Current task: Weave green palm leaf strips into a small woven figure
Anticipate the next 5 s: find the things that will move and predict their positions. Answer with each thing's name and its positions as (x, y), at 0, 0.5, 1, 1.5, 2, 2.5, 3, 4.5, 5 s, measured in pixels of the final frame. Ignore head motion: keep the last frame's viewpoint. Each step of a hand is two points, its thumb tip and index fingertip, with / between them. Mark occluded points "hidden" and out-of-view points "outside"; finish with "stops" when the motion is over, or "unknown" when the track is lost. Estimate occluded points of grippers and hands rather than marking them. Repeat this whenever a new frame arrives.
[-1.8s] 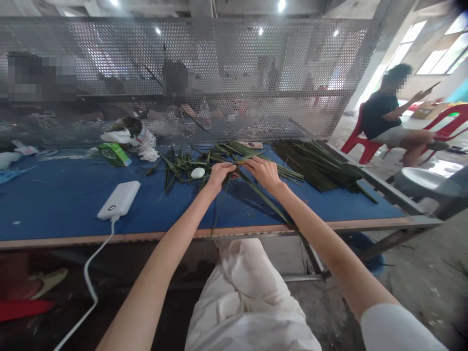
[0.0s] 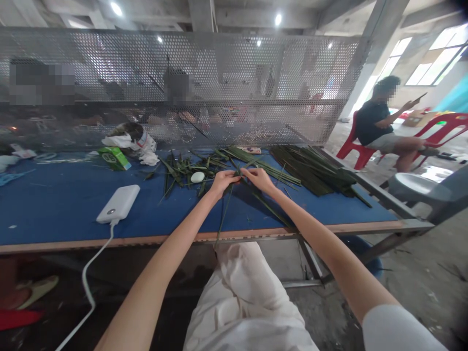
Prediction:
right hand: (243, 168)/(248, 179) (240, 172)/(245, 179) (237, 174)/(241, 185) (236, 177)/(242, 187) (241, 170)/(243, 179) (241, 172)/(243, 177) (262, 155)/(257, 155) (240, 171)/(247, 178) (240, 177)/(238, 182)

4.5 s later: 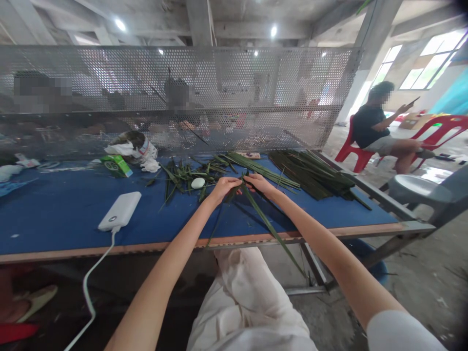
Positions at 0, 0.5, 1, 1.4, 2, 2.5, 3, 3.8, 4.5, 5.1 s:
partly woven green palm leaf figure: (243, 182) (238, 181) stops
left hand: (245, 182)/(244, 184) (240, 177)/(239, 181) (233, 175)/(232, 178) (237, 176)/(235, 179) (234, 174)/(233, 177) (238, 176)/(237, 179) (237, 176)/(237, 179) (239, 177)/(236, 179) (236, 177)/(236, 178) (237, 173)/(235, 178)
right hand: (240, 176)/(247, 183) (240, 181)/(239, 187) (238, 185)/(233, 184) (239, 183)/(234, 173) stops

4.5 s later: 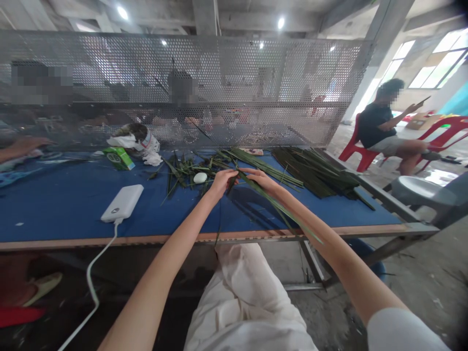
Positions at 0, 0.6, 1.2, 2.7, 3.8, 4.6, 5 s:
left hand: (239, 173)/(239, 174) (239, 169)/(238, 174) (242, 172)/(240, 177) (248, 177)/(246, 183) (248, 177)/(245, 185) (239, 185)/(243, 190) (242, 178)/(242, 182)
right hand: (246, 177)/(238, 170) (243, 178)/(237, 171) (245, 176)/(241, 176) (245, 173)/(248, 177) (245, 174)/(243, 175) (238, 179)/(244, 181) (242, 173)/(243, 177)

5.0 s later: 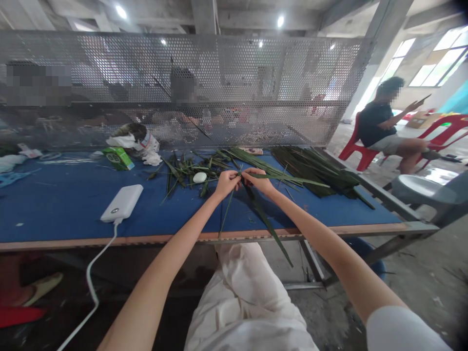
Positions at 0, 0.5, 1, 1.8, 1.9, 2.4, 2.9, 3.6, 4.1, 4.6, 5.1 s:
left hand: (241, 178)/(242, 181) (243, 172)/(245, 179) (244, 173)/(245, 177) (248, 175)/(245, 181) (247, 174)/(245, 181) (248, 180)/(247, 182) (248, 177)/(247, 184) (250, 180)/(246, 183) (247, 175)/(245, 181) (240, 168)/(239, 174) (245, 173)/(244, 178)
right hand: (241, 173)/(243, 176) (244, 171)/(244, 175) (248, 167)/(251, 174) (251, 164)/(253, 171) (248, 167)/(251, 173) (245, 171)/(250, 180) (244, 172)/(252, 181) (245, 171)/(250, 179) (256, 161)/(253, 164) (259, 162)/(256, 162) (249, 167)/(247, 166)

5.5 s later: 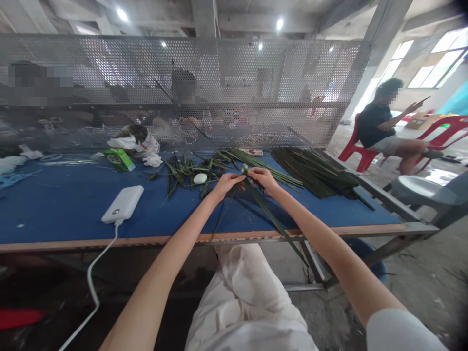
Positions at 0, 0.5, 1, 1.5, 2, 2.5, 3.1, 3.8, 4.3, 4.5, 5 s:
partly woven green palm leaf figure: (245, 175) (243, 175) (244, 175) (240, 175) (235, 176) (234, 175) (239, 178) (238, 180) (238, 180) (237, 179) (237, 174)
left hand: (248, 176)/(246, 181) (245, 174)/(245, 179) (246, 175)/(246, 180) (243, 172)/(242, 178) (236, 169)/(235, 175) (235, 168)/(234, 174) (242, 172)/(239, 178) (241, 171)/(239, 178) (241, 172)/(239, 177) (240, 171)/(238, 173) (238, 169)/(237, 172)
right hand: (246, 171)/(248, 175) (245, 172)/(244, 175) (245, 171)/(246, 174) (242, 175)/(240, 173) (240, 181)/(238, 173) (240, 182)/(237, 172) (239, 179)/(243, 187) (239, 182)/(241, 192) (238, 182)/(240, 192) (239, 179)/(240, 190) (241, 175)/(249, 183)

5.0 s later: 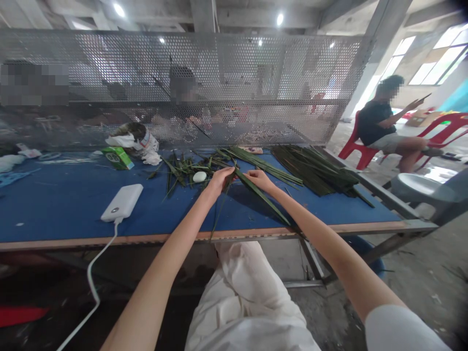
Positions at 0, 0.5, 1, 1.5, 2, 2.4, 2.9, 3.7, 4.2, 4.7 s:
left hand: (237, 167)/(237, 171) (240, 171)/(241, 171) (243, 172)/(244, 175) (235, 166)/(234, 170) (242, 169)/(240, 175) (243, 170)/(243, 173) (244, 172)/(244, 174) (245, 172)/(243, 174) (242, 168)/(245, 174) (245, 173)/(242, 176)
right hand: (241, 173)/(248, 181) (242, 176)/(241, 175) (243, 173)/(245, 174) (245, 170)/(241, 169) (242, 175)/(241, 173) (244, 170)/(246, 174) stops

